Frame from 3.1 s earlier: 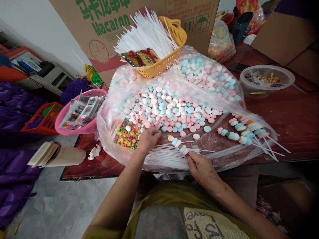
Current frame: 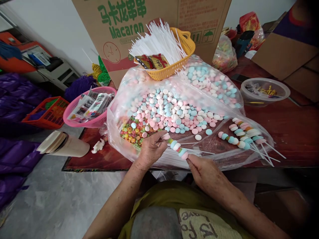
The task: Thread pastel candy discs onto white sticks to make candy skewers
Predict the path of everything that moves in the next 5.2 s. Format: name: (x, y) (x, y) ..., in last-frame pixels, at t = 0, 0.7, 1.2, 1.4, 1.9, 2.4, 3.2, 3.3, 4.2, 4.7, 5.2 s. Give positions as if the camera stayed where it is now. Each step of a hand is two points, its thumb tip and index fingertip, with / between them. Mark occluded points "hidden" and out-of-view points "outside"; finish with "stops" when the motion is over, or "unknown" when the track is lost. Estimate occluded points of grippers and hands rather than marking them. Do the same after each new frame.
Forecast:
pastel candy skewer on white stick: (177, 148) (175, 151) (172, 150) (172, 150) (169, 147) (238, 133) (240, 133) (238, 130) hidden hidden hidden
pastel candy skewer on white stick: hidden hidden hidden hidden hidden hidden hidden hidden (177, 135) (196, 135) (188, 127)
left hand: (163, 141)/(167, 133) (164, 134)/(165, 138) (166, 131)/(169, 138) (167, 133)/(168, 139) (165, 128)/(164, 136) (177, 134)/(172, 128) (184, 152)/(186, 153) (184, 153)/(187, 155) (149, 139)/(149, 141) (155, 141)/(156, 142) (187, 136)/(184, 137)
right hand: (188, 160)/(190, 168) (181, 159)/(180, 166) (176, 162)/(171, 164) (174, 162)/(170, 163) (174, 159)/(171, 163) (238, 150)/(230, 146) (243, 141)/(254, 143) (233, 135)/(242, 131) (189, 139)/(188, 141) (196, 138)/(198, 138) (190, 134)/(189, 130)

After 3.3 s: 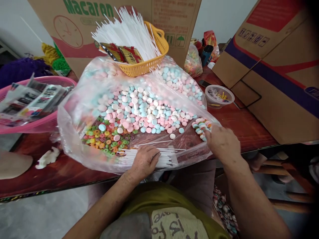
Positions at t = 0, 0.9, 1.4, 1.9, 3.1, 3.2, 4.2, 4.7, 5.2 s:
pastel candy skewer on white stick: hidden (152, 136) (170, 135) (162, 128) (149, 135) (149, 135) (151, 141) (159, 141) (155, 144)
white candy disc: hidden hidden hidden (154, 139) (134, 142) (130, 144) (137, 148) (128, 141) (138, 153)
left hand: (159, 155)/(161, 156) (122, 143)/(121, 145) (129, 145)/(130, 146) (160, 138)/(159, 138) (137, 143)/(134, 140) (134, 146)/(130, 141) (138, 151)/(135, 147) (131, 144)/(128, 140) (139, 152)/(137, 148)
right hand: (199, 133)/(205, 129) (163, 140)/(162, 141) (170, 138)/(171, 137) (164, 134)/(164, 130) (150, 137)/(151, 139) (158, 135)/(158, 139) (140, 150)/(139, 147) (155, 132)/(150, 137) (159, 126)/(154, 127)

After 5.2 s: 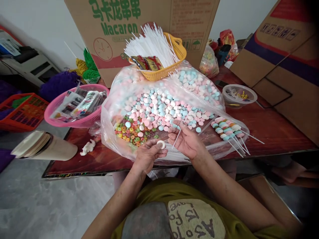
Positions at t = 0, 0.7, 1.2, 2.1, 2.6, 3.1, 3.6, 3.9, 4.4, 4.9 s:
pastel candy skewer on white stick: (176, 138) (164, 143) (163, 144) (165, 143) (172, 144) (166, 144) (170, 144) (165, 145) (164, 143) (181, 131)
white candy disc: (161, 145) (150, 139) (151, 139) (166, 144) (173, 145) (167, 145) (171, 145) (166, 146) (165, 144) (181, 132)
pink candy disc: hidden hidden hidden hidden (170, 143) (165, 144) (168, 143) (163, 144) (163, 141) (180, 130)
green candy ring: hidden hidden hidden hidden hidden (159, 138) (166, 141) (160, 143) (170, 135) (178, 128)
left hand: (163, 144)/(160, 142) (152, 142)/(148, 136) (153, 144)/(150, 136) (165, 149)/(166, 141) (156, 136)/(156, 136) (161, 140)/(157, 138) (153, 139)/(153, 140) (156, 138)/(154, 139) (161, 135)/(161, 136) (170, 129)/(171, 128)
right hand: (179, 123)/(175, 123) (173, 152)/(166, 140) (175, 155)/(167, 142) (174, 148)/(171, 151) (177, 148)/(177, 154) (174, 151)/(173, 154) (177, 148)/(176, 154) (172, 151)/(172, 157) (172, 150)/(172, 157) (181, 135)/(180, 138)

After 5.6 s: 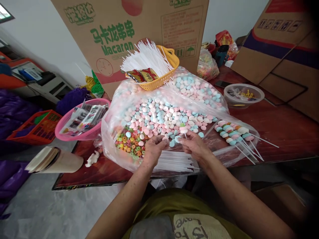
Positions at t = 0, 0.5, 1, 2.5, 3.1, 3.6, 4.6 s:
pastel candy skewer on white stick: (183, 130) (177, 134) (176, 134) (176, 151) (173, 154) (178, 151) (166, 154)
white candy disc: (184, 131) (177, 136) (175, 137) (179, 157) (181, 157) (183, 157) (171, 159)
pink candy disc: (183, 129) (177, 134) (176, 134) (178, 153) (180, 154) (181, 154) (169, 157)
green candy ring: (182, 125) (176, 129) (175, 130) (176, 150) (177, 151) (179, 151) (167, 154)
blue candy disc: hidden (168, 142) (164, 142) (174, 147) (176, 148) (177, 148) (164, 152)
pink candy disc: hidden hidden hidden hidden hidden (174, 146) (161, 149)
left hand: (170, 139)/(167, 138) (166, 142)/(165, 138) (168, 146)/(165, 140) (169, 146)/(167, 140) (168, 140)/(170, 143) (158, 141)/(159, 139) (149, 143)/(150, 142)
right hand: (176, 137)/(178, 137) (168, 142)/(174, 142) (168, 141)/(173, 144) (177, 161)/(180, 169) (174, 158)/(175, 164) (182, 160)/(183, 166) (176, 163)/(177, 170)

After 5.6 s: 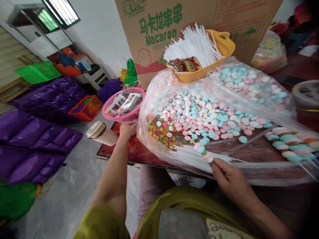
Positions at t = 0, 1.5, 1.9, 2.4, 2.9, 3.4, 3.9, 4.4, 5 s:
pastel candy skewer on white stick: (204, 152) (195, 152) (195, 152) (197, 153) (207, 150) (211, 154) (213, 131) (226, 127) (212, 151)
white candy disc: (210, 159) (200, 158) (201, 158) (202, 160) (212, 159) (211, 161) (218, 149) (224, 137) (219, 161)
pink candy disc: (207, 156) (198, 156) (197, 155) (200, 157) (210, 156) (215, 149) (219, 142) (224, 134) (216, 158)
green candy ring: (204, 153) (194, 153) (195, 153) hidden hidden hidden hidden (225, 130) (213, 155)
blue candy disc: (201, 149) (191, 150) (192, 150) (197, 153) (206, 149) (208, 153) (217, 140) (225, 127) (210, 151)
pink candy disc: (197, 147) (188, 148) (189, 148) (194, 149) (203, 145) (210, 138) (217, 131) (224, 122) (207, 148)
green candy ring: hidden (184, 143) (186, 143) (191, 146) (200, 141) (207, 134) (215, 127) (223, 118) (204, 145)
blue candy disc: hidden hidden hidden hidden hidden hidden hidden (214, 137) (194, 135)
right hand: (211, 164)/(215, 174) (204, 163)/(207, 171) (204, 163)/(204, 170) (201, 163)/(207, 175) (213, 162)/(217, 175) (212, 164)/(210, 173) (213, 135)/(215, 139) (215, 138)/(217, 141) (223, 167)/(221, 174)

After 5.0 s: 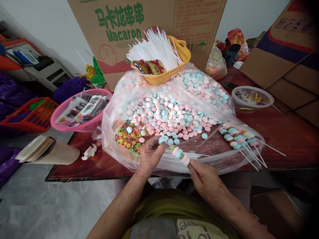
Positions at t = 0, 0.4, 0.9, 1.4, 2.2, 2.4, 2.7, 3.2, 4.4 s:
pastel candy skewer on white stick: (179, 154) (178, 152) (174, 153) (171, 150) (209, 137) (213, 139) (221, 143) stops
white plastic stick: hidden hidden hidden hidden hidden hidden hidden (184, 139) (174, 138)
white candy disc: (186, 161) (186, 159) (181, 162) (176, 158) (214, 146) hidden hidden hidden hidden
pink candy disc: (184, 159) (184, 157) (179, 159) (174, 155) hidden hidden hidden hidden hidden
green candy ring: (181, 157) (181, 154) (177, 157) (172, 153) hidden hidden hidden hidden hidden
blue candy disc: (179, 153) (179, 152) (174, 154) (170, 150) hidden hidden hidden hidden hidden
pink candy disc: (176, 151) (175, 149) (172, 152) (168, 147) hidden hidden hidden hidden hidden
blue candy disc: (163, 139) (162, 140) (164, 144) (165, 140) (203, 130) (207, 133) (213, 138) stops
left hand: (164, 144)/(162, 138) (164, 144)/(163, 138) (162, 148)/(163, 140) (159, 142)/(161, 138) (168, 139)/(167, 135) (162, 148)/(162, 149) (162, 157)/(163, 160) (163, 142)/(163, 143) (171, 148)/(167, 141)
right hand: (189, 167)/(189, 174) (189, 165)/(188, 172) (187, 169)/(183, 172) (177, 164)/(177, 171) (213, 155)/(207, 156) unknown

